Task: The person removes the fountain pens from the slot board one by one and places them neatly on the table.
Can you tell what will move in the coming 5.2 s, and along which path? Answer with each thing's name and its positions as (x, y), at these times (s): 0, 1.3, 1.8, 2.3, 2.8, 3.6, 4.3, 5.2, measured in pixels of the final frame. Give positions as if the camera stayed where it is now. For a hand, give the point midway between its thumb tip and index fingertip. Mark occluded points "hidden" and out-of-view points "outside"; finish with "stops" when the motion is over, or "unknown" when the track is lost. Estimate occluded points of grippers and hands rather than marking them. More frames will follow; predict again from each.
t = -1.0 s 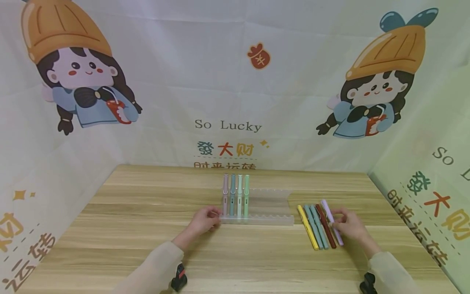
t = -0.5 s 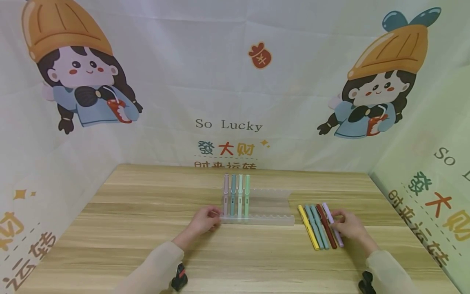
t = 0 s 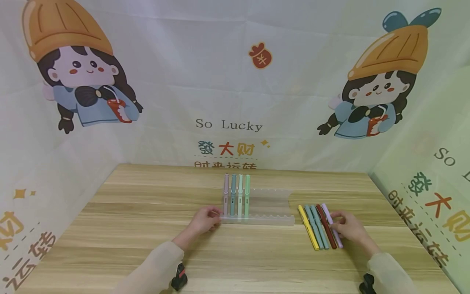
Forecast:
light green fountain pen: (248, 197) (248, 197) (248, 197) (248, 197) (248, 197) (248, 194) (263, 192) (288, 195)
right hand: (319, 216) (289, 203) (268, 198) (250, 191) (244, 190) (243, 189) (257, 184) (279, 186)

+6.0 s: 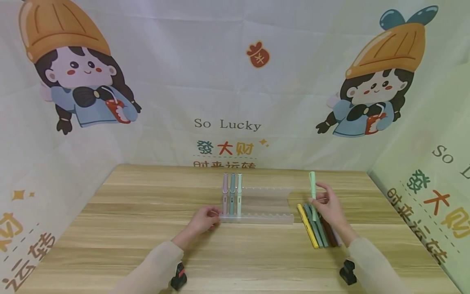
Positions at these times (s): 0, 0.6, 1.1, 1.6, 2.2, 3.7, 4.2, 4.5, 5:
light green fountain pen: (314, 196) (330, 203) (338, 215) (338, 221) stops
right hand: (302, 189) (317, 195) (324, 206) (325, 212) (324, 213) (270, 193) (254, 191) (247, 191) (239, 190)

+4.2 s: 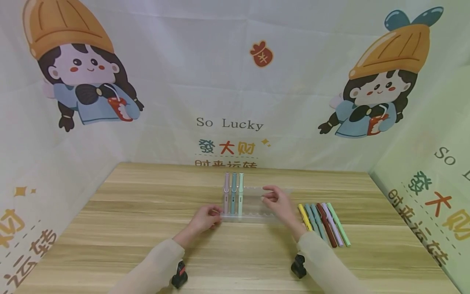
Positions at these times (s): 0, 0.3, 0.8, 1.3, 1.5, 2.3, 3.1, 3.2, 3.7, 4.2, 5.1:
pale mint fountain pen: (241, 195) (241, 195) (241, 195) (241, 194) (241, 194) (247, 190) (265, 194) (268, 194) (283, 198) (299, 199) (326, 199)
right hand: (255, 190) (248, 191) (241, 189) (236, 190) (236, 190) (243, 184) (258, 187) (261, 187) (275, 191) (289, 192) (315, 192)

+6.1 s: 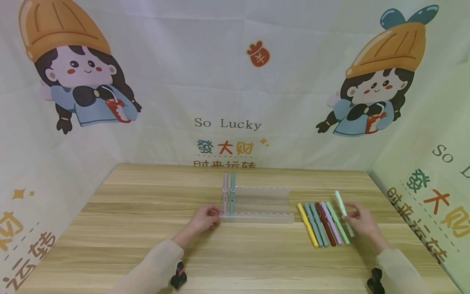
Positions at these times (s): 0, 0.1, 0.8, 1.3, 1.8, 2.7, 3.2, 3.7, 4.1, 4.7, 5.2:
right hand: (331, 206) (331, 207) (330, 212) (330, 212) (321, 203) (292, 199) (277, 197) (261, 193) (249, 190) (237, 189) (233, 189)

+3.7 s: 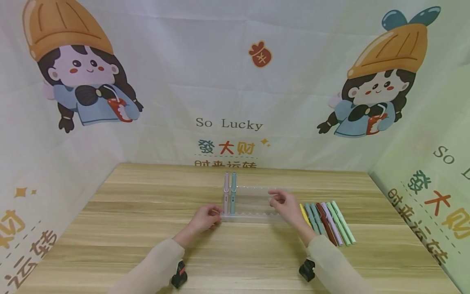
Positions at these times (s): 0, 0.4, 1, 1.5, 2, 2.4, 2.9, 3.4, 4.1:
teal blue fountain pen: (234, 194) (234, 194) (234, 194) (234, 194) (234, 194) (234, 195) (237, 190) (245, 191) (262, 194)
right hand: (262, 193) (250, 190) (238, 189) (234, 189) (230, 188) (230, 189) (233, 183) (240, 182) (254, 185)

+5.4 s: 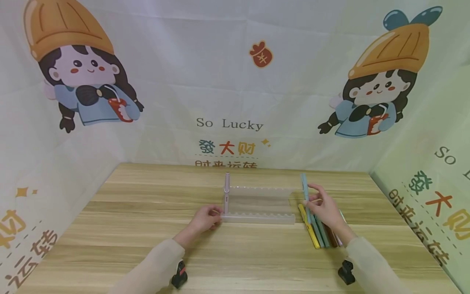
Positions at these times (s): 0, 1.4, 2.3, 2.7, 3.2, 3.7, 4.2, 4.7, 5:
teal blue fountain pen: (306, 198) (348, 213) (351, 221) stops
right hand: (295, 190) (334, 205) (337, 213) (336, 212) (330, 203) (312, 196) (293, 191) (275, 186) (265, 181)

